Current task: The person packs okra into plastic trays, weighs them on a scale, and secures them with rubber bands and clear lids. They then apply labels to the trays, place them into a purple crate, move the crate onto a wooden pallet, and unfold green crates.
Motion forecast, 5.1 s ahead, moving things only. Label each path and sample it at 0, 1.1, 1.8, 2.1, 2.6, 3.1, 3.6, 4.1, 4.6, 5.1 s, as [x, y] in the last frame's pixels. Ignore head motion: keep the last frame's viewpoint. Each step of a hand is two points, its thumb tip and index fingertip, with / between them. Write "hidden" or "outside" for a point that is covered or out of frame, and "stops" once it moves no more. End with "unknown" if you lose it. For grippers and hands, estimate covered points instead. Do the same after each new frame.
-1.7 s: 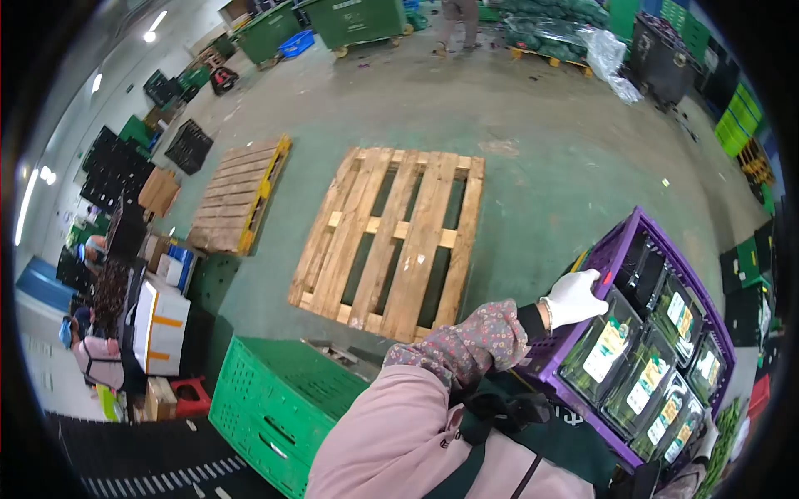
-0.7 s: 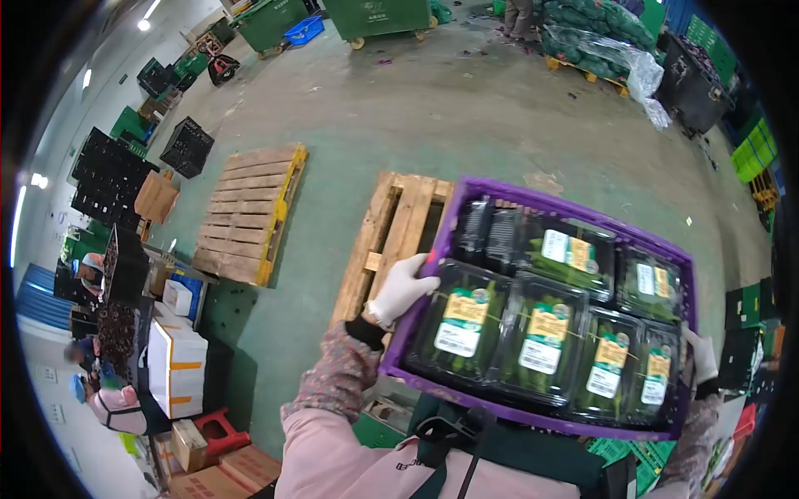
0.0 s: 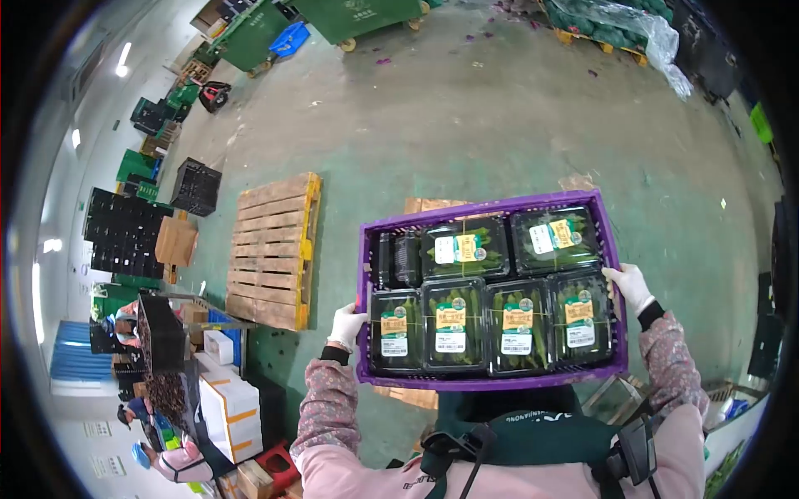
purple crate of packed okra trays: [489, 293] [496, 278] [497, 267] [499, 264] [499, 269] [502, 261] [500, 264] [504, 267] stops
left hand: [367, 315]/[369, 307] [390, 271]/[392, 264] [410, 217]/[407, 237] [411, 216]/[406, 235] [409, 218]/[404, 233] [412, 211]/[410, 227] [413, 213]/[402, 232] [410, 219]/[395, 235] [571, 415]/[565, 415] [450, 321]/[449, 315]
right hand: [605, 271]/[608, 279] [593, 290]/[594, 294] [595, 273]/[597, 286] [595, 271]/[596, 282] [594, 281]/[593, 291] [591, 280]/[589, 290] [591, 283]/[589, 291] [594, 275]/[593, 287] [624, 365]/[622, 373] outside

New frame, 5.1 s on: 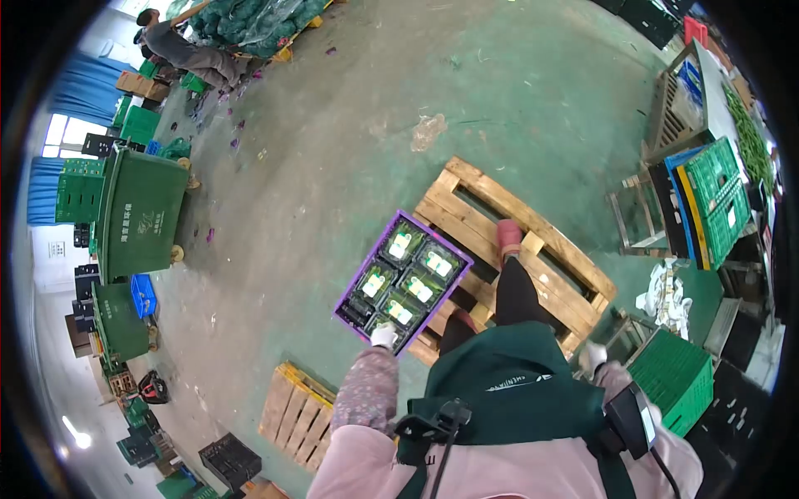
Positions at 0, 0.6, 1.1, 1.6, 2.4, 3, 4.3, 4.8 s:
left hand: [396, 328]/[395, 327] [470, 340]/[464, 340] [628, 246]/[621, 247] [707, 223]/[704, 218] [727, 212]/[730, 196] [724, 198]/[722, 179] [737, 214]/[738, 195] [742, 205]/[740, 190]
right hand: [581, 354]/[585, 355] [627, 342]/[624, 343] [694, 389]/[695, 403] [682, 389]/[674, 409] [688, 384]/[680, 401] [726, 342]/[720, 356] [767, 250]/[767, 251] [766, 212]/[764, 210]

